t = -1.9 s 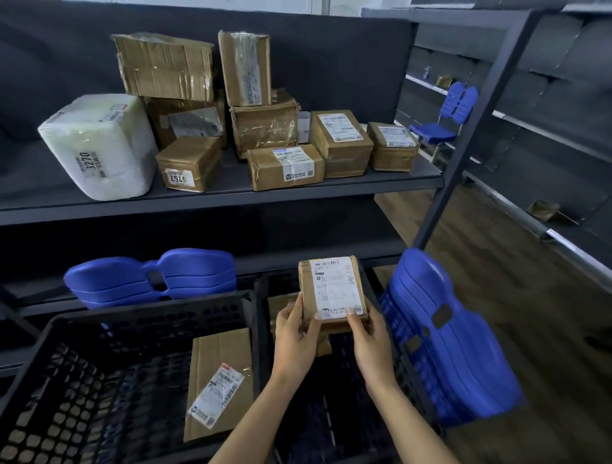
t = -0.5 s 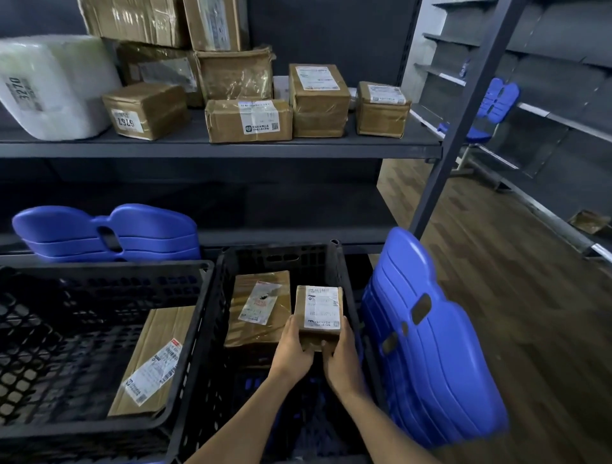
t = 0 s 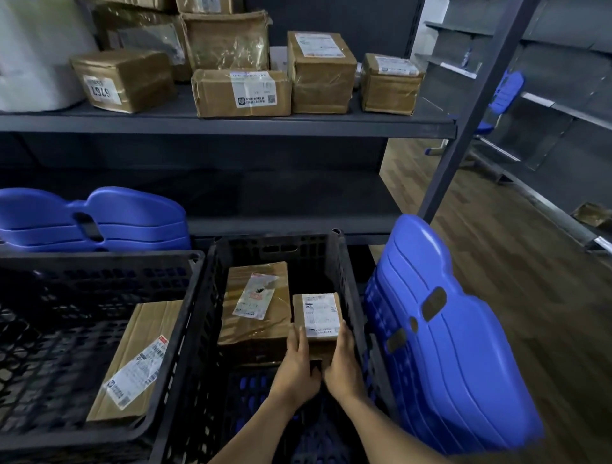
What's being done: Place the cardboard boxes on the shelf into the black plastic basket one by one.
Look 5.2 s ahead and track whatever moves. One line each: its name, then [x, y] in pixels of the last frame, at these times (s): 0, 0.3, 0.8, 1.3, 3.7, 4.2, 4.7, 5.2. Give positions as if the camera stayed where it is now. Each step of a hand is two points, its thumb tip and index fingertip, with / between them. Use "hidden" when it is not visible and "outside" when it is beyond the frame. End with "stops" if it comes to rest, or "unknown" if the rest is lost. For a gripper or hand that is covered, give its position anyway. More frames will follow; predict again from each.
small cardboard box with white label: [318, 321] [319, 337] [317, 355] [316, 352] [312, 298] stops
left hand: [315, 364]/[300, 319] [318, 377]/[299, 336] [315, 400]/[302, 350] [305, 406]/[300, 353] unknown
right hand: [327, 358]/[344, 318] [323, 370]/[344, 336] [322, 382]/[340, 348] [333, 391]/[333, 351] unknown

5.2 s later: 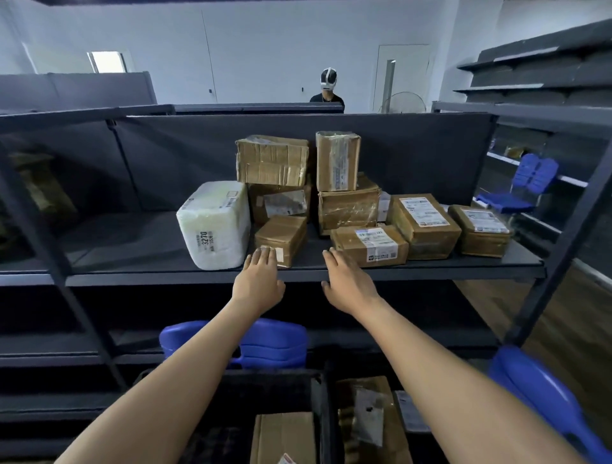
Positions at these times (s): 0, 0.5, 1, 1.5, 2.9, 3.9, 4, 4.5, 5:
small cardboard box with barcode and number labels: [281, 239] [281, 239] [279, 238] [279, 238] [399, 331] [403, 324] [409, 326] [413, 314] [410, 316]
left hand: [279, 276]/[270, 242] [271, 254]/[259, 230] [266, 232]/[250, 231] [269, 237]/[262, 237] [415, 355]/[363, 325] [430, 361]/[354, 317] [440, 373]/[364, 316] [425, 359]/[402, 340] [389, 332]/[377, 315]
right hand: [325, 277]/[327, 245] [295, 257]/[308, 232] [274, 254]/[296, 233] [281, 257]/[294, 230] [431, 338]/[419, 323] [442, 318]/[423, 310] [438, 318]/[424, 309] [441, 320]/[430, 309] [464, 307]/[445, 309]

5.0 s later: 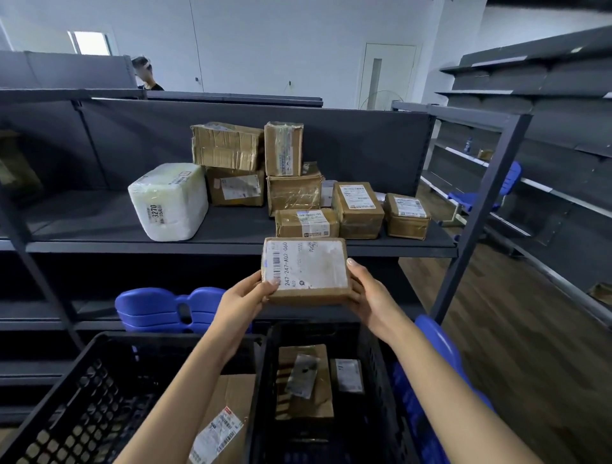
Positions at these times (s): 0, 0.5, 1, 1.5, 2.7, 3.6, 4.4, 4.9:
small cardboard box with barcode and number labels: [306, 271] [307, 268] [305, 275] [318, 293] [382, 410] [367, 434] [353, 426] [355, 423]
left hand: [280, 279]/[278, 269] [303, 287]/[296, 280] [302, 296]/[294, 281] [308, 328]/[291, 302] [367, 445]/[359, 413] outside/[344, 431] outside/[334, 436] outside/[354, 445]
right hand: [345, 263]/[334, 265] [327, 283]/[320, 281] [330, 290]/[332, 271] [341, 306]/[342, 302] [381, 433]/[393, 408] [369, 460]/[383, 425] outside/[368, 435] outside/[361, 446]

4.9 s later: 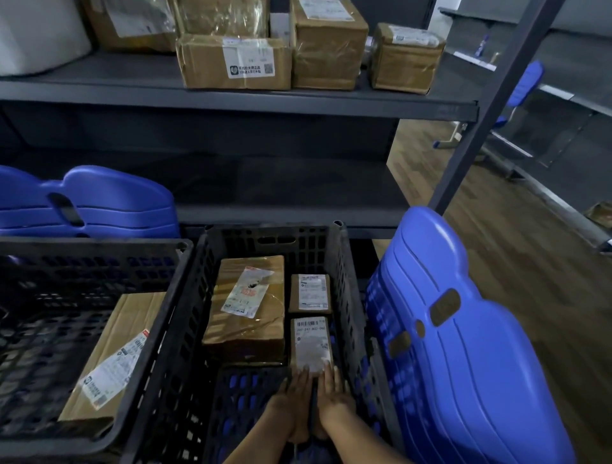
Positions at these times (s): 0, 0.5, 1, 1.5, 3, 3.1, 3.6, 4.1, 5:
medium cardboard box with orange-logo label: [328, 42] [328, 42] [328, 42] [328, 42] [324, 39] [323, 37] outside outside outside
left hand: [306, 425]/[312, 369] [309, 415]/[316, 358] [289, 339]/[287, 295] [238, 195]/[222, 135] [310, 15]/[291, 34] [310, 10]/[294, 27] outside outside unknown
right hand: [331, 403]/[322, 369] [329, 401]/[326, 354] [323, 350]/[321, 298] [305, 200]/[313, 148] [347, 18]/[362, 26] [346, 15]/[356, 27] outside outside unknown

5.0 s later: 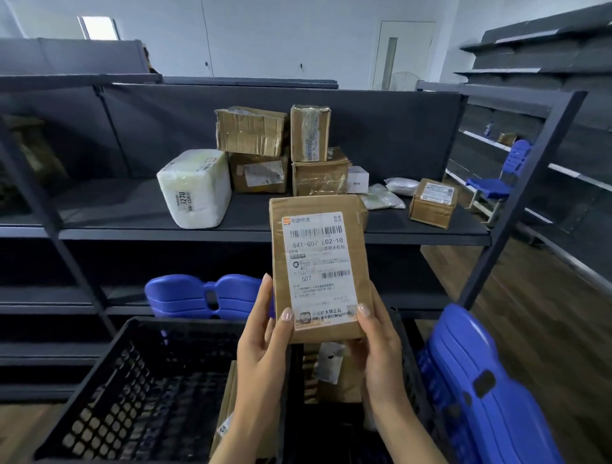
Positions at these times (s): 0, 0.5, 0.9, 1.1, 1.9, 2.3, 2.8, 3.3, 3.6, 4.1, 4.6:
medium cardboard box with orange-logo label: [320, 268] [314, 282] [307, 304] [309, 309] [276, 326] [219, 328] [171, 330] [178, 342] [185, 367] [202, 378] [209, 388]
left hand: [297, 308]/[277, 277] [289, 316]/[288, 288] [283, 332]/[284, 310] [287, 336]/[284, 314] [250, 353]/[254, 332] [184, 346]/[190, 326] [125, 340]/[137, 323] [143, 351]/[146, 345] [153, 381]/[147, 387] [174, 395]/[179, 383] [186, 400]/[191, 385]
right hand: [356, 313]/[351, 278] [336, 300]/[338, 273] [332, 322]/[331, 297] [337, 319]/[332, 298] [301, 336]/[301, 317] [235, 330]/[241, 318] [176, 338]/[188, 332] [178, 354]/[197, 340] [188, 380]/[206, 364] [206, 389]/[218, 374] [215, 400]/[230, 382]

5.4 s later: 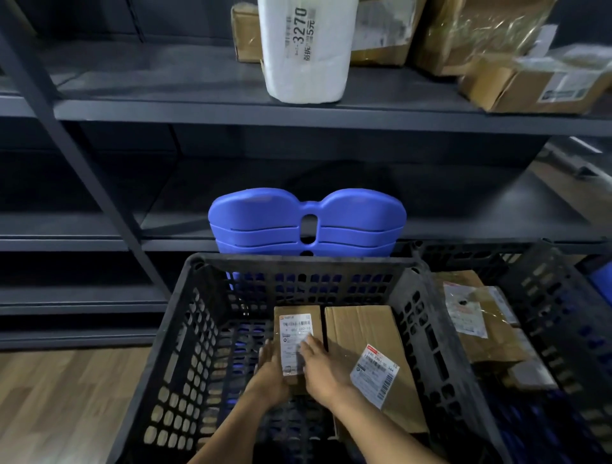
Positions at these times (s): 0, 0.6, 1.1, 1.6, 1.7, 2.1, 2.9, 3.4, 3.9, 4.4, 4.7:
left hand: [289, 374]/[279, 335] [302, 407]/[301, 353] [306, 394]/[301, 343] [313, 298]/[311, 249] [320, 264]/[315, 214] [400, 183]/[387, 133] [527, 32]/outside outside outside outside outside
right hand: [312, 364]/[302, 334] [314, 390]/[307, 353] [321, 383]/[311, 347] [345, 301]/[349, 256] [356, 273]/[368, 229] [440, 201]/[448, 161] [569, 12]/outside outside outside outside outside

